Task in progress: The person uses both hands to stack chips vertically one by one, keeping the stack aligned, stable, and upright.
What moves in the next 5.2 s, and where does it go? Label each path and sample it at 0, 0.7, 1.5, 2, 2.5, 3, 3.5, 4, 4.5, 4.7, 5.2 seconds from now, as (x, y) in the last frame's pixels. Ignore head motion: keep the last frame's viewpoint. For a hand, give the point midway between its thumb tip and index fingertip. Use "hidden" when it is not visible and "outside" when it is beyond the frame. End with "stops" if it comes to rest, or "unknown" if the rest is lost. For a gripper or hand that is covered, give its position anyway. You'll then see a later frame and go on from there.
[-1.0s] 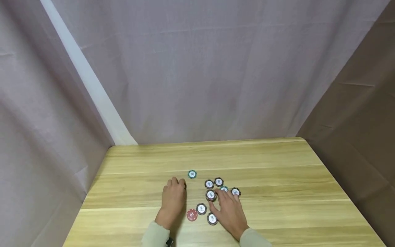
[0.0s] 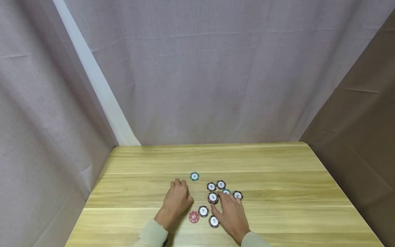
black poker chip: (212, 187) (212, 187) (212, 187) (212, 187) (212, 187) (212, 187) (212, 187) (212, 187) (211, 187) (211, 188) (203, 192)
left hand: (192, 192) (212, 194) (222, 195) (221, 194) (221, 195) (223, 192) (214, 183) (214, 185) (216, 185) (214, 186) (205, 194)

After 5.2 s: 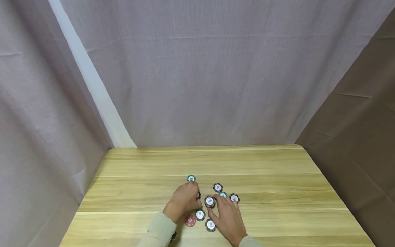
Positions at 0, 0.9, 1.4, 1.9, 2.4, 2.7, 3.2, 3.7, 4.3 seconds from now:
black poker chip: (199, 195) (203, 195) (209, 198) (213, 201) (212, 200) stops
left hand: (202, 197) (207, 196) (213, 199) (216, 202) (217, 201) (218, 199) (207, 178) (200, 181) (201, 180)

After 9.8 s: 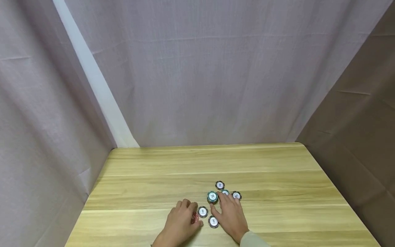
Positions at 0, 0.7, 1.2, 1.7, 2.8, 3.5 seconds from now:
red poker chip: (195, 218) (196, 217) hidden hidden (201, 205) (207, 198)
left hand: (206, 214) (209, 212) (207, 215) (200, 218) (205, 209) (215, 194)

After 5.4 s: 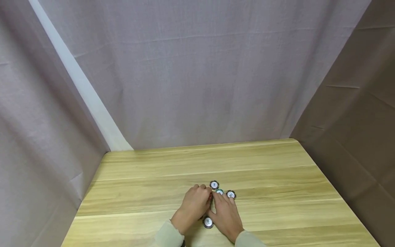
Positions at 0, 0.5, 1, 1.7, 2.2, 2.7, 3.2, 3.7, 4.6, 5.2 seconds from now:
black poker chip: hidden (199, 215) (199, 215) (198, 213) (199, 214) (200, 214) (199, 209) (201, 200) (207, 196) (207, 196)
left hand: (215, 195) (216, 192) (204, 196) (205, 212) (206, 213) (206, 215) (204, 209) (208, 200) (214, 194) (214, 193)

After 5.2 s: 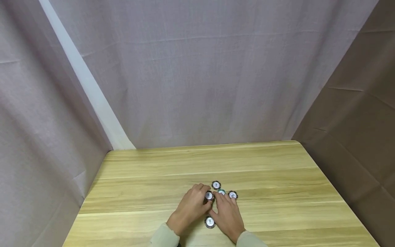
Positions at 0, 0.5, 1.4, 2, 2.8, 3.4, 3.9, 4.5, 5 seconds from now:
black poker chip: (210, 222) (210, 222) (209, 222) (210, 221) (208, 220) (207, 203) (208, 195) stops
left hand: (216, 194) (214, 198) (214, 220) (215, 218) (213, 219) (212, 203) (212, 196) (214, 197) (215, 195)

